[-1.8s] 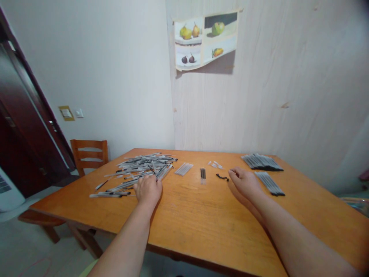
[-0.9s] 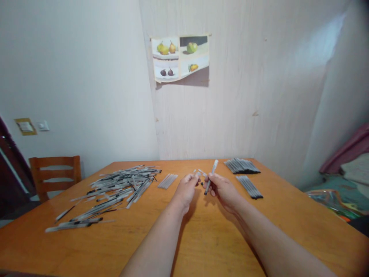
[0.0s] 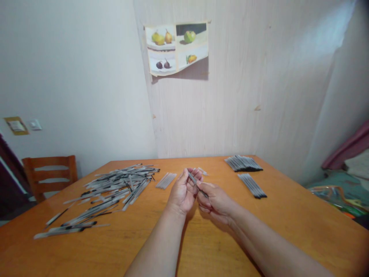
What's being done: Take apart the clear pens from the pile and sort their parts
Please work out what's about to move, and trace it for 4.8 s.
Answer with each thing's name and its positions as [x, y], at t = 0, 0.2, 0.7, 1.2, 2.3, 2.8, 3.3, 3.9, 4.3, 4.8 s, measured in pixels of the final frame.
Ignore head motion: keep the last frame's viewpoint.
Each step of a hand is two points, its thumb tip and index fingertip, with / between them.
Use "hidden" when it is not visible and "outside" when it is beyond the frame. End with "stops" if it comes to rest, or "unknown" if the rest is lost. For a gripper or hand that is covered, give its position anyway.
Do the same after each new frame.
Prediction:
clear pen barrel: [197, 183] [196, 184] [193, 184] [210, 173] [221, 165] [219, 166] [203, 175] [188, 176] stops
clear pen cap: [189, 173] [189, 174] [188, 177] [178, 164] [197, 171] hidden hidden hidden hidden hidden
black pen tip: [206, 195] [204, 197] hidden hidden hidden hidden [214, 187] [202, 184] stops
left hand: [187, 170]/[191, 171] [187, 171]/[190, 171] [185, 172]/[188, 174] [179, 163]/[182, 164] [197, 175]/[196, 176] [199, 168]/[200, 170] [200, 167]/[202, 171] [189, 172]/[190, 173] [189, 173]/[189, 177] [190, 174]/[190, 178]
right hand: [198, 181]/[203, 196] [196, 182]/[202, 198] [193, 185]/[197, 197] [211, 175]/[210, 184] [221, 168]/[218, 175] [220, 168]/[216, 176] [209, 174]/[205, 185] [203, 183]/[200, 191] [200, 184]/[202, 188] [199, 185]/[201, 188]

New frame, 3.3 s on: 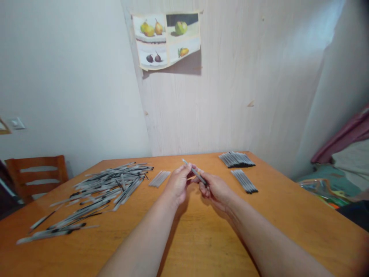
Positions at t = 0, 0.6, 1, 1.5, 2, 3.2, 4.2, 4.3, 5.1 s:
clear pen barrel: [195, 172] [180, 174] [179, 173] [179, 174] [179, 174] [176, 176] [168, 177] [168, 177] [171, 176]
black pen tip: [206, 184] [194, 181] [193, 181] [193, 181] [193, 182] [193, 181] [205, 183] [204, 183] hidden
left hand: [191, 164]/[195, 168] [181, 170]/[182, 171] [181, 171]/[182, 175] [182, 171]/[183, 176] [182, 172]/[181, 177] [177, 172]/[178, 177] [167, 169]/[169, 174] [167, 169]/[170, 174] [172, 170]/[173, 175]
right hand: [201, 172]/[197, 182] [196, 180]/[193, 188] [192, 182]/[194, 185] [192, 182]/[193, 186] [193, 181]/[193, 185] [191, 185]/[195, 185] [207, 185]/[206, 185] [205, 186]/[205, 186] [200, 177]/[199, 182]

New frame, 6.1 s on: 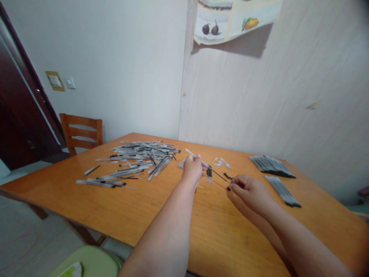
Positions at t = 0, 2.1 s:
black ink refill: [218, 174] [203, 172]
right hand: [233, 186]/[233, 190] [221, 171]/[221, 172]

